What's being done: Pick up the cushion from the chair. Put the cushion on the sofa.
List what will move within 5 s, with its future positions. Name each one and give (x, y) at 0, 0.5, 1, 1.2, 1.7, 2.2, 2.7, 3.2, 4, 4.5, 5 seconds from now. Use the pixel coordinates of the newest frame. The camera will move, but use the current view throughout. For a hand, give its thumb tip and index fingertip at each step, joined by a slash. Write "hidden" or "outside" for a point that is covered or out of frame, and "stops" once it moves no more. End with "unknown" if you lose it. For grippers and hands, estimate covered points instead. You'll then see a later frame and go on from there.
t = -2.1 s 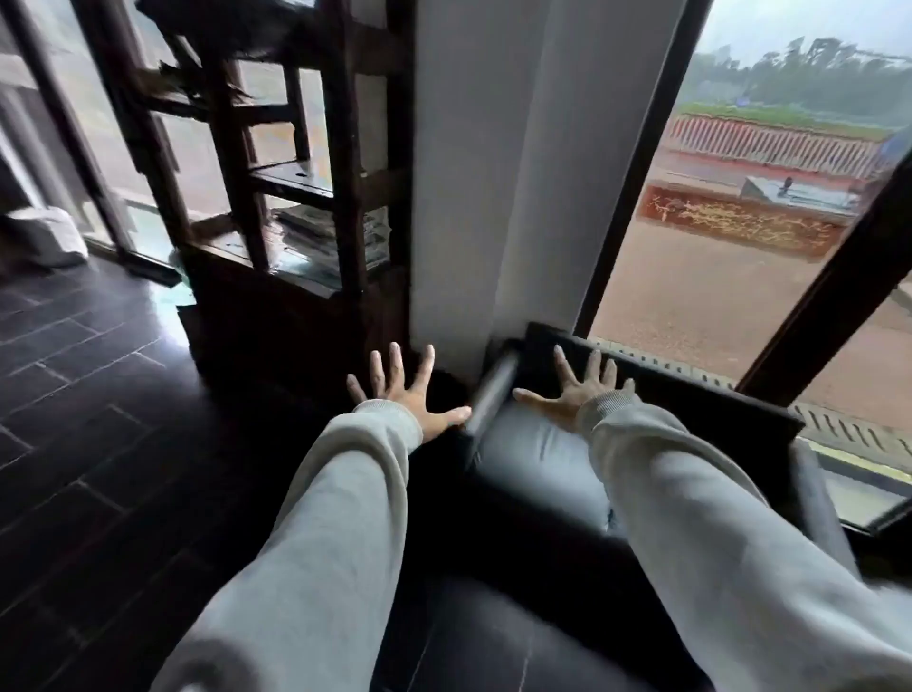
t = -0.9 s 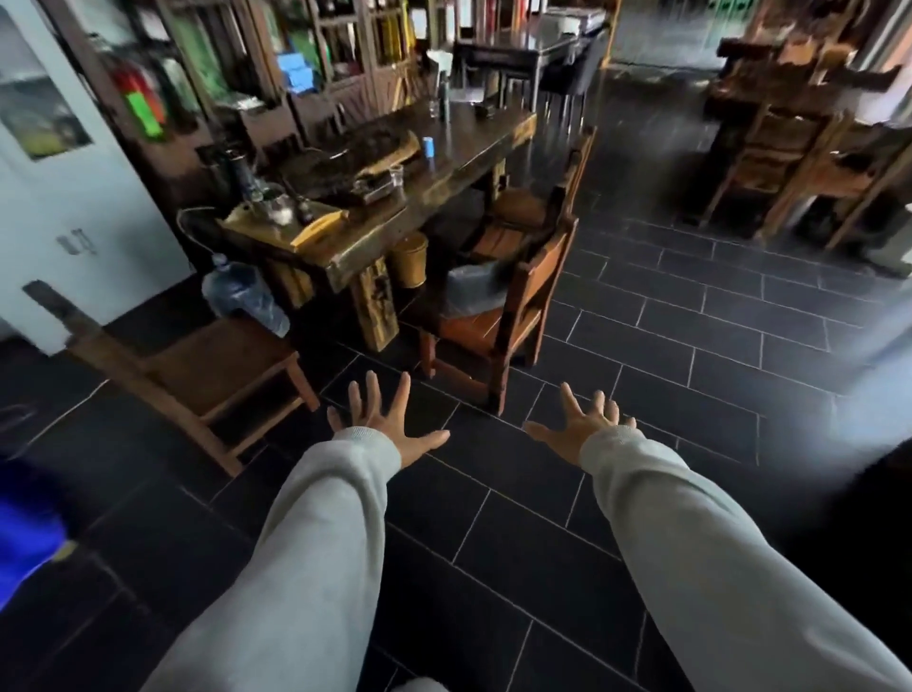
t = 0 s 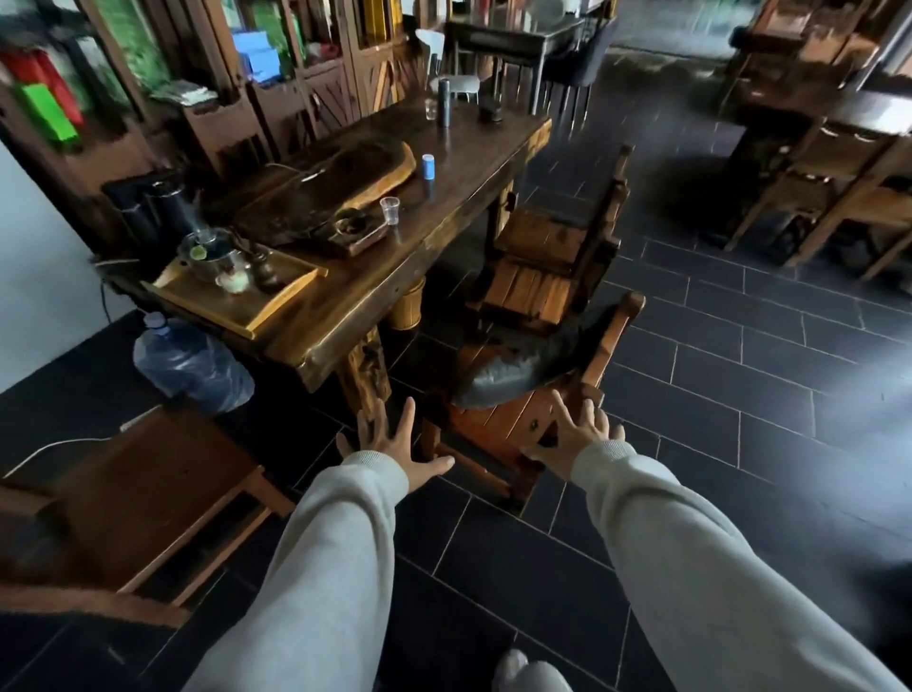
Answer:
large square gray cushion: (524, 367) (524, 367) (524, 367) (524, 367) (533, 361) (490, 359) (443, 402) (500, 557) outside hidden hidden
left hand: (450, 457)/(406, 398) (496, 383)/(466, 346) (520, 387)/(497, 360) (510, 394)/(494, 359) (495, 383)/(486, 356) (438, 347)/(437, 332) (377, 365)/(403, 351) (462, 453)/(506, 466) outside outside unknown
right hand: (523, 442)/(555, 386) (567, 342)/(580, 311) (583, 336)/(579, 302) (579, 329)/(569, 307) (576, 329)/(569, 308) (546, 343)/(544, 328) (488, 418)/(512, 409) (508, 659)/(558, 668) unknown

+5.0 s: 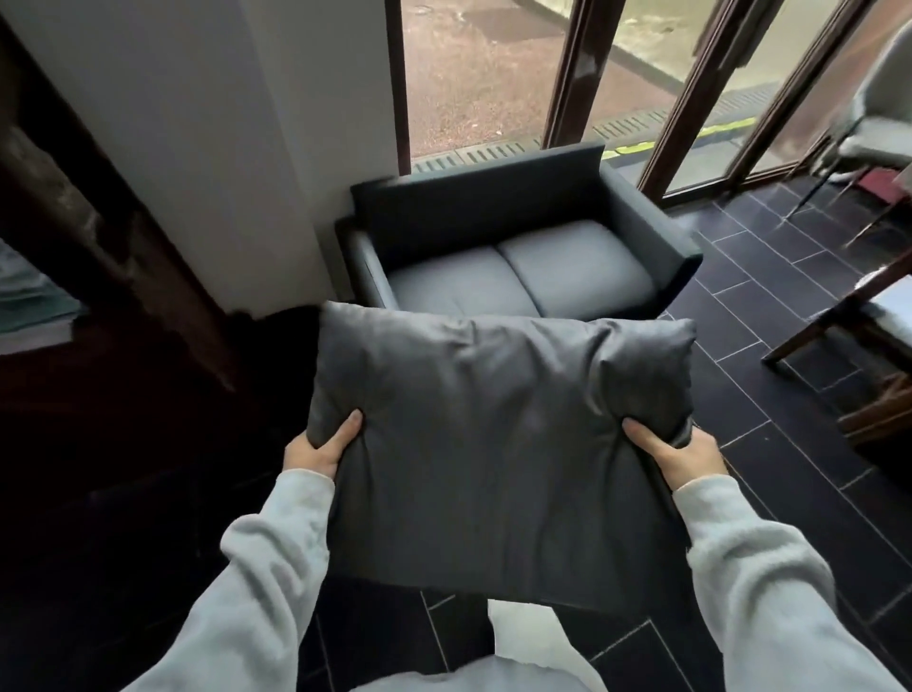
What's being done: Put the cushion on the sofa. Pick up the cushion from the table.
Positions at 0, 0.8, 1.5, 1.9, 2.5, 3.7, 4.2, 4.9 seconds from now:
large square gray cushion: (506, 457) (607, 228) (618, 130) (585, 136) (567, 150) (625, 88) (625, 88) hidden
left hand: (357, 413)/(348, 427) (506, 230)/(494, 245) (554, 162)/(525, 168) (539, 178)/(528, 172) (525, 160)/(501, 164) (714, 121)/(705, 103) outside outside
right hand: (622, 425)/(643, 432) (675, 230)/(686, 239) (665, 141)/(673, 146) (617, 142)/(617, 140) (593, 139)/(592, 145) (754, 116)/(778, 123) outside outside

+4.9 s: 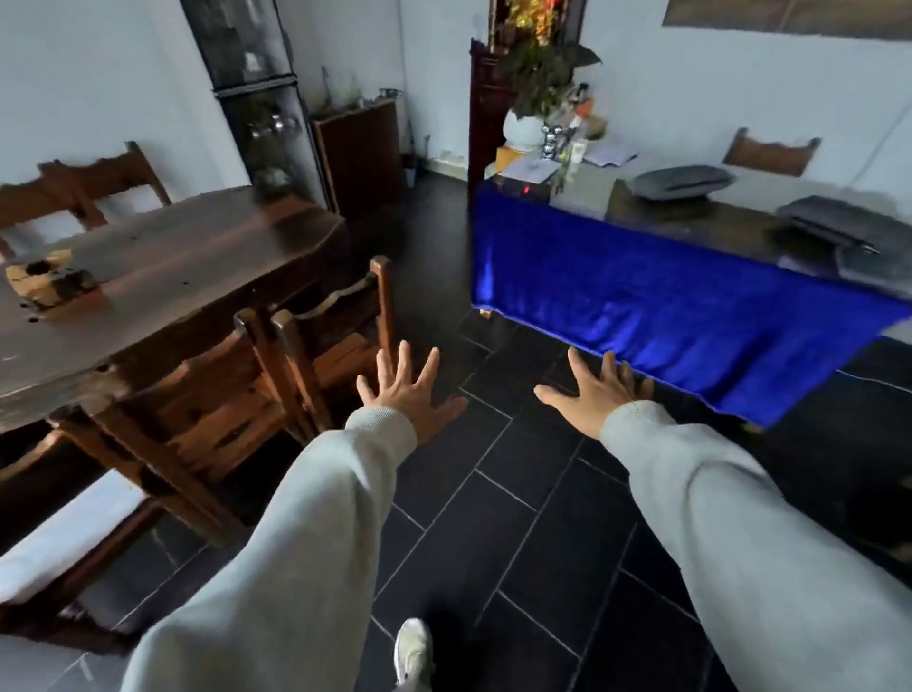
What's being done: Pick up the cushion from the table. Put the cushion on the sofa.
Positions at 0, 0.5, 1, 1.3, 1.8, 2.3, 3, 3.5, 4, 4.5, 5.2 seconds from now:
small oblong gray cushion: (681, 181) (681, 181) (681, 181) (681, 181) (681, 181) (681, 181) (655, 185) (557, 194) (530, 326) (475, 450) outside
left hand: (464, 398)/(434, 348) (590, 283)/(574, 250) (667, 250)/(654, 225) (718, 217)/(700, 195) (731, 196)/(716, 179) (693, 178)/(673, 175) (631, 188)/(616, 197) (542, 179)/(513, 203) (565, 339)/(562, 381) (560, 511)/(563, 566) outside
right hand: (537, 385)/(572, 347) (638, 293)/(680, 276) (730, 269)/(771, 261) (782, 234)/(818, 229) (770, 212)/(797, 208) (746, 186)/(766, 187) (672, 161)/(682, 173) (568, 175)/(565, 187) (503, 279)/(472, 285) (413, 399)/(377, 404) outside

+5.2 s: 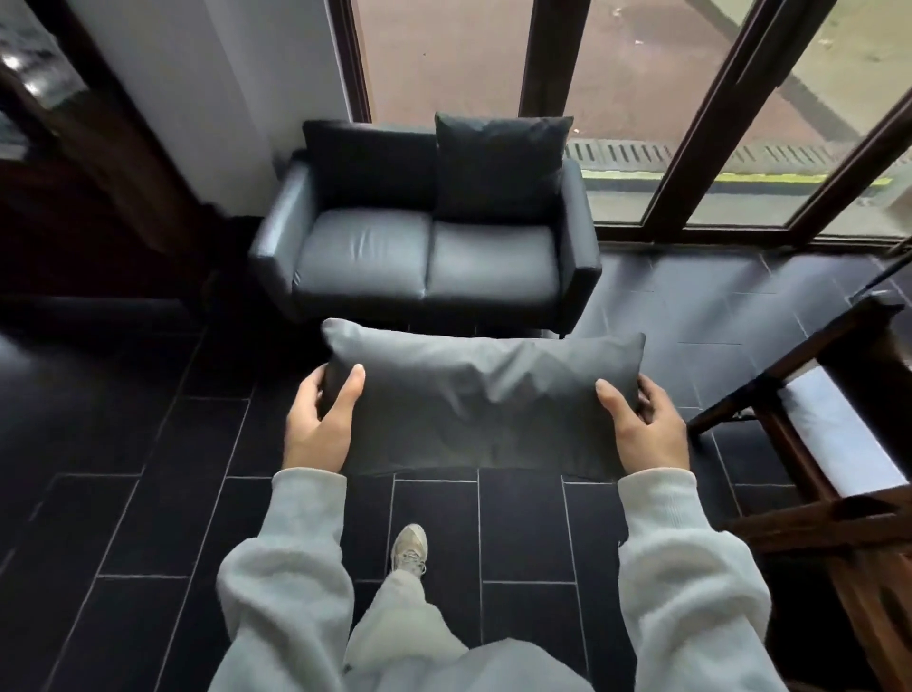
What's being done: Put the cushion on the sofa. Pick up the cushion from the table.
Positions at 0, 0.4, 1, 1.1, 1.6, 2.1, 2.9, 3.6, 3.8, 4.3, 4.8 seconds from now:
small oblong gray cushion: (482, 404) (436, 279) (450, 145) (456, 132) (533, 166) (553, 223) (547, 230) (550, 229) (550, 229) (550, 229) hidden
left hand: (357, 368)/(339, 358) (333, 233)/(323, 232) (376, 93)/(359, 103) (390, 77)/(372, 89) (518, 114)/(511, 124) (557, 180)/(555, 185) (551, 190)/(553, 192) (558, 208)/(558, 203) (574, 218)/(593, 215) (552, 331)/(627, 322) outside
right hand: (600, 381)/(627, 370) (531, 257)/(557, 252) (529, 110)/(542, 125) (536, 97)/(547, 119) (574, 166)/(569, 190) (570, 238)/(573, 246) (556, 250)/(560, 255) (566, 239)/(583, 266) (582, 248)/(609, 273) (526, 388)/(561, 457) outside

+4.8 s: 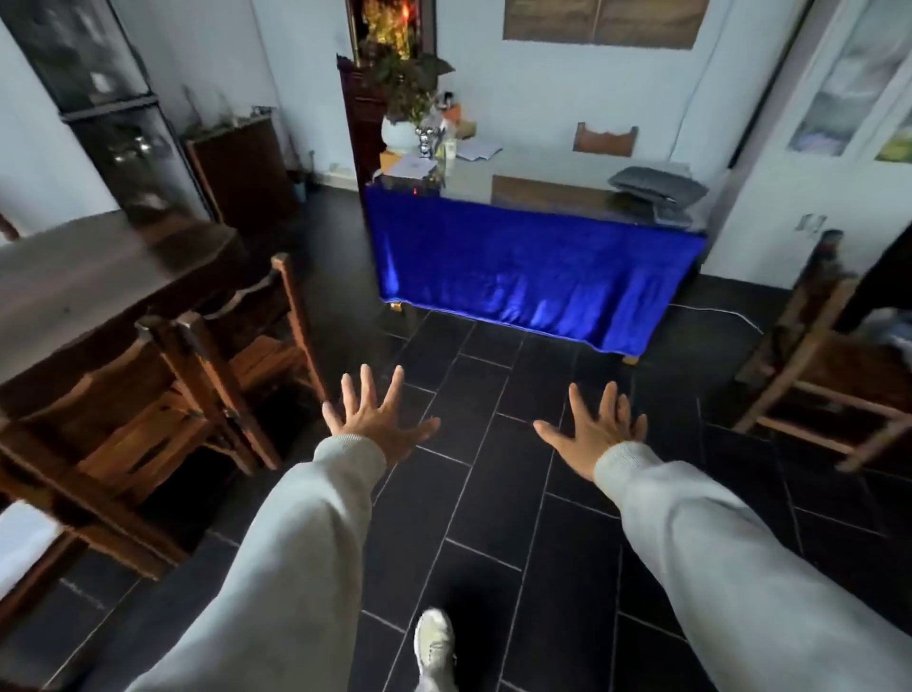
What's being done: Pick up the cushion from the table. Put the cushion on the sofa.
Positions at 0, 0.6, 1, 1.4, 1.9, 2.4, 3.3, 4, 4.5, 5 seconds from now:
small oblong gray cushion: (658, 185) (658, 185) (658, 185) (658, 185) (658, 185) (658, 185) (660, 178) (526, 209) (515, 289) (436, 388)
left hand: (438, 419)/(399, 367) (511, 269)/(491, 238) (548, 234)/(531, 210) (584, 193)/(568, 176) (609, 183)/(598, 175) (634, 167)/(623, 161) (644, 165)/(621, 177) (515, 203)/(491, 227) (540, 319)/(542, 355) (494, 446)/(508, 520)
right hand: (535, 420)/(575, 384) (580, 282)/(617, 270) (609, 237)/(640, 235) (630, 203)/(655, 205) (653, 190)/(677, 196) (687, 176)/(714, 184) (695, 186)/(706, 198) (520, 197)/(516, 203) (467, 266)/(442, 270) (337, 373)/(315, 384)

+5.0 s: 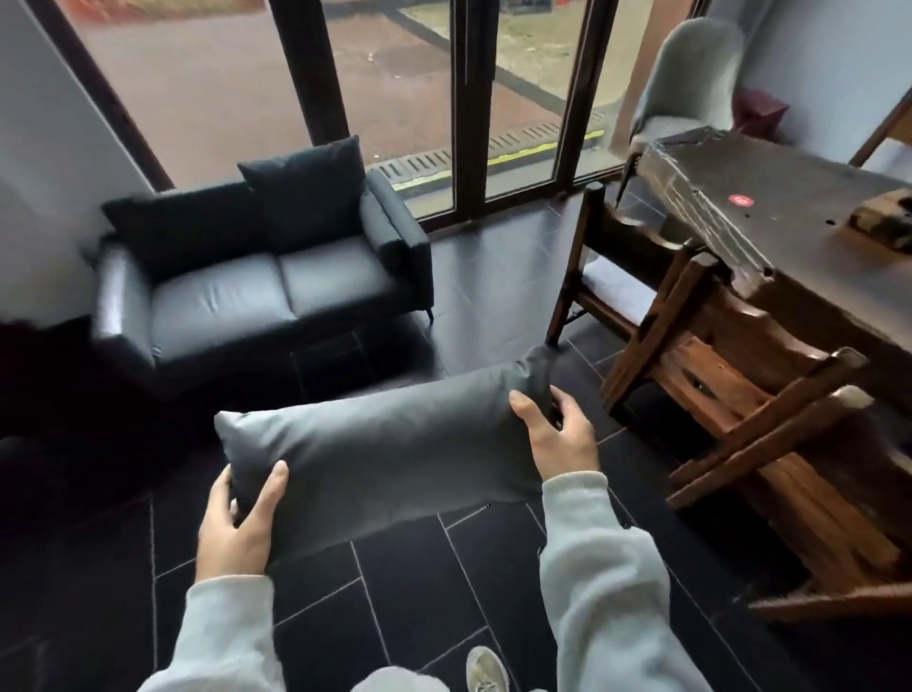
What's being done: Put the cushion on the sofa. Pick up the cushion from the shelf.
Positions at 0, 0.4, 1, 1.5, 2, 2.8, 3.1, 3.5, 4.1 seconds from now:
small oblong gray cushion: (392, 457) (288, 338) (161, 240) (130, 249) (141, 290) (146, 302) stops
left hand: (287, 465)/(257, 452) (187, 344)/(171, 345) (72, 253)/(60, 266) (53, 276)/(81, 316) (124, 319)/(132, 324) (129, 332)/(138, 336) (114, 322)/(115, 347) (55, 299)/(31, 322) outside
right hand: (512, 393)/(531, 386) (368, 284)/(391, 284) (204, 184)/(238, 188) (139, 213)/(154, 213) (129, 265)/(138, 264) (125, 277)/(139, 277) (131, 284)/(151, 275) (62, 281)/(63, 269) outside

